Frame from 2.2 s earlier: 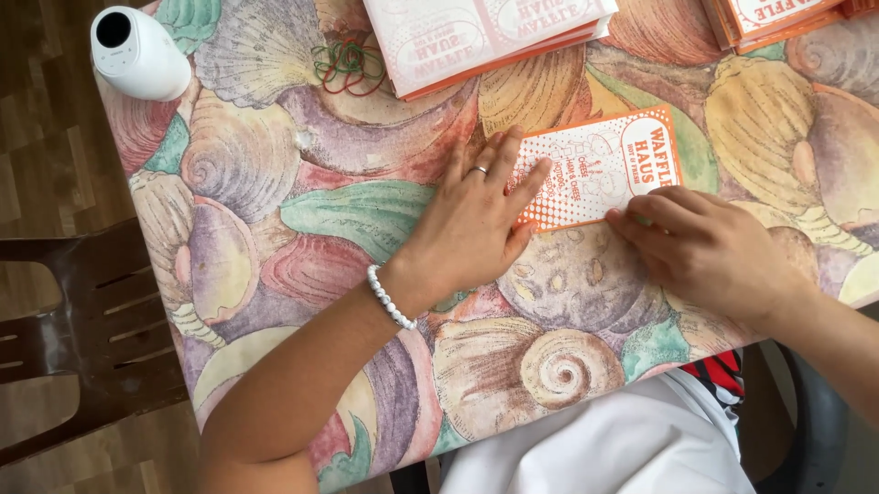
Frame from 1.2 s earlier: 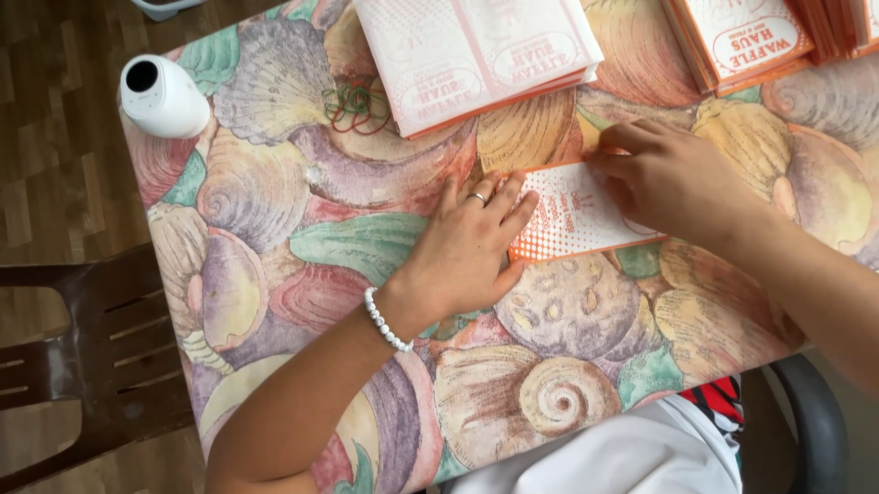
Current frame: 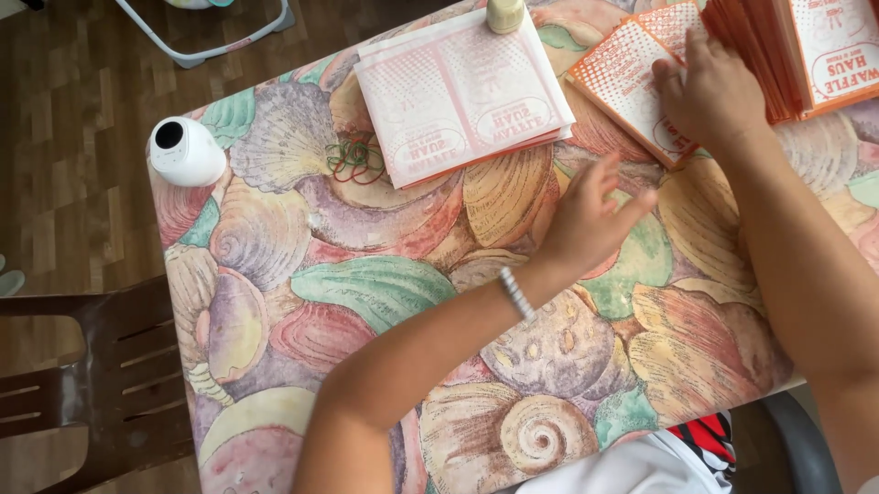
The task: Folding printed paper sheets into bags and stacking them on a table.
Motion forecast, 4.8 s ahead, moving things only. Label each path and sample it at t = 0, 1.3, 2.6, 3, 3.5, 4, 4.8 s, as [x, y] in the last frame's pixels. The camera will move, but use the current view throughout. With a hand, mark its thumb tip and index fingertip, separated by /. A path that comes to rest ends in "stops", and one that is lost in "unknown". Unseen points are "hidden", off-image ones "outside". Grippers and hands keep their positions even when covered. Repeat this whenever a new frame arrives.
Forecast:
small stack of folded orange paper bags: [676, 36] [764, 47] [734, 138] [731, 139] [717, 133] [718, 138] [677, 108]
left hand: [650, 193]/[617, 153] [686, 107]/[623, 32] [678, 110]/[673, 75] [685, 109]/[690, 64] [673, 106]/[690, 71] [692, 122]/[675, 67] [610, 129]/[616, 130]
right hand: [664, 63]/[693, 30] [722, 73]/[733, 44] [718, 78]/[731, 56] [724, 85]/[736, 64] [738, 77]/[767, 44] [746, 67]/[768, 56] [714, 106]/[685, 80]

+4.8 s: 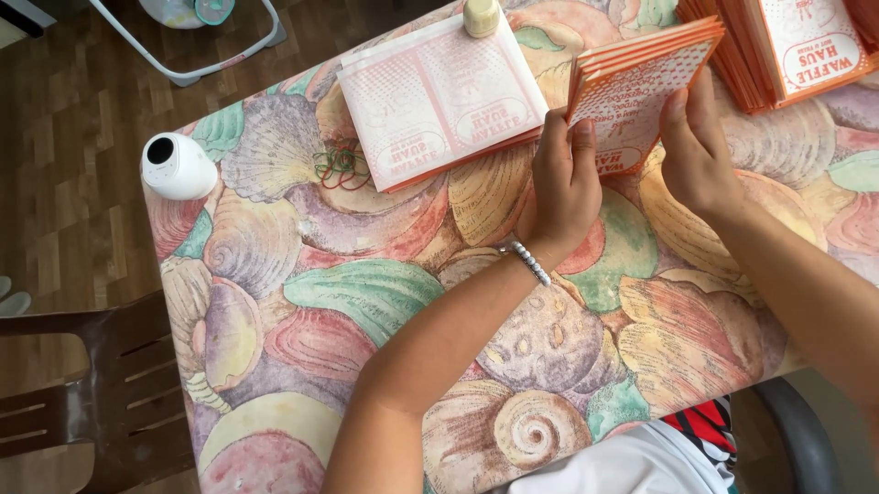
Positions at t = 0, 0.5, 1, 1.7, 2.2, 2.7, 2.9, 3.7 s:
small stack of folded orange paper bags: [635, 99] [603, 92] [658, 80] [673, 78] [673, 76] [667, 83] [656, 85] [657, 79]
left hand: [581, 124]/[589, 124] [562, 108]/[569, 119] [622, 97]/[623, 111] [624, 89]/[613, 65] [632, 82]/[625, 73] [508, 121]/[517, 104] [460, 185]/[464, 171] [463, 234]/[462, 215]
right hand: [677, 96]/[652, 73] [646, 136]/[635, 126] [739, 93]/[736, 92] [790, 62]/[782, 66] [744, 134]/[750, 137] [709, 59]/[703, 47] [617, 35]/outside [623, 44]/[596, 21]

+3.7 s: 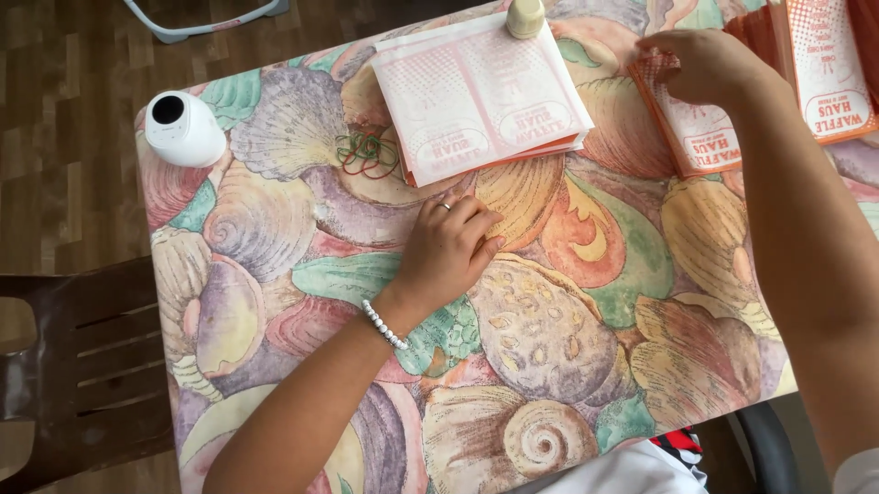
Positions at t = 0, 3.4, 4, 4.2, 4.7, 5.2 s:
thick stack of folded orange paper bags: [819, 69] [793, 55] [823, 87] [791, 75] [791, 78] [806, 96]
left hand: [499, 240]/[500, 221] [736, 80]/[717, 58] [798, 144]/[752, 43] [748, 139]/[725, 68] [778, 142]/[728, 82] [787, 141]/[741, 105]
right hand: [666, 72]/[640, 45] [822, 140]/outside outside outside [816, 48]/[771, 0] [842, 28]/[827, 25]

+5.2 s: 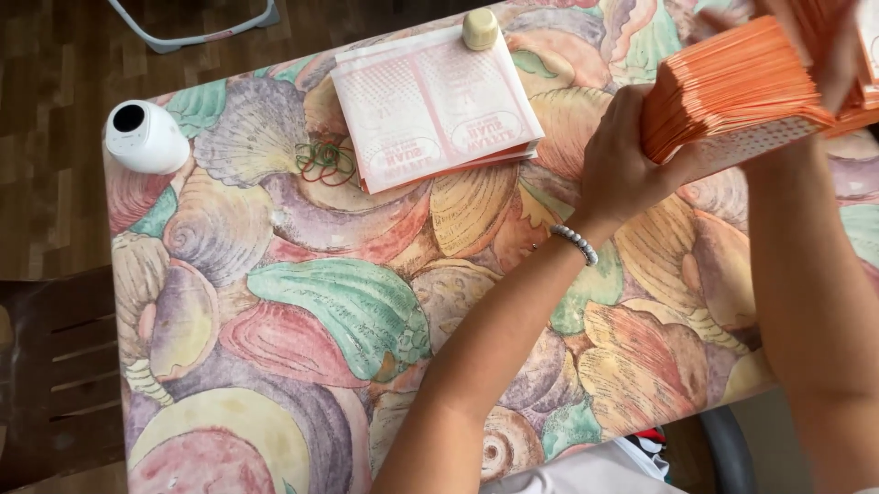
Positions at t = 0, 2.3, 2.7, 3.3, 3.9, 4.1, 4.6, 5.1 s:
thick stack of folded orange paper bags: [736, 99] [756, 121] [733, 94] [755, 72] [761, 71] [757, 74] [766, 76] [629, 101]
left hand: [705, 144]/[667, 108] [707, 109]/[706, 87] [677, 94]/[676, 98] [719, 75]/[714, 83] [763, 66]/[741, 95] [764, 71]/[744, 92] [761, 68]/[703, 74] [433, 159]/[419, 139]

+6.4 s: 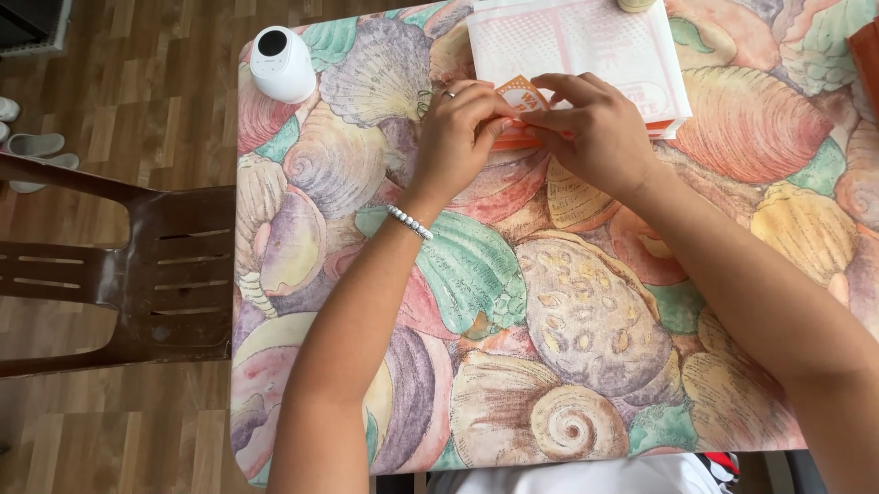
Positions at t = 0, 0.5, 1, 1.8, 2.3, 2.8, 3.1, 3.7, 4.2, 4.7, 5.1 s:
thin bunch of unfolded printed sheets: [577, 66] [578, 61] [584, 61] [584, 63] [553, 88] [540, 91] [607, 96] [611, 131] [609, 136] [613, 126] [615, 130]
left hand: [512, 121]/[512, 115] [510, 111]/[502, 102] [508, 113]/[505, 109] [523, 114]/[511, 96] [421, 57]/[471, 111] [446, 73]/[428, 109] [501, 111]/[492, 92] [507, 145]/[508, 156] [507, 151]/[509, 151] [507, 153]/[512, 153] [513, 154]/[513, 163]
right hand: [529, 124]/[523, 120] [538, 118]/[528, 110] [551, 91]/[555, 88] [567, 80]/[598, 19] [574, 47]/[594, 16] outside [680, 96]/[702, 77] [678, 144]/[702, 125] [676, 147]/[706, 108] [675, 145]/[700, 135] [675, 147]/[694, 140]

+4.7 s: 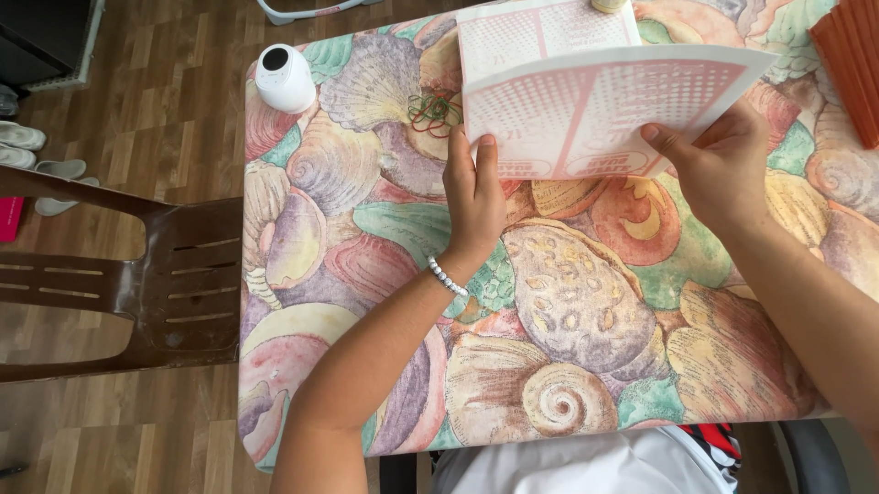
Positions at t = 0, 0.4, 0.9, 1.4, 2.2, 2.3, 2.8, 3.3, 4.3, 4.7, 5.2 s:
thin bunch of unfolded printed sheets: [588, 115] [590, 119] [588, 114] [581, 117] [613, 300] [599, 283] stops
left hand: [486, 139]/[492, 140] [492, 140]/[493, 150] [486, 141]/[489, 121] [486, 142]/[491, 154] [493, 248]/[489, 212] [492, 219]/[494, 199] [512, 210]/[525, 198] [499, 208]/[511, 212] [517, 206]/[508, 224] [489, 216]/[487, 232] [530, 246]/[542, 210]
right hand: [644, 128]/[666, 118] [645, 130]/[662, 123] [642, 133]/[660, 137] [605, 93]/outside [598, 196]/[588, 197] [579, 199]/[576, 203] [573, 203]/[557, 198] [601, 210]/[566, 208] [599, 219]/[547, 208] [597, 217]/[542, 209] [597, 225]/[588, 217]

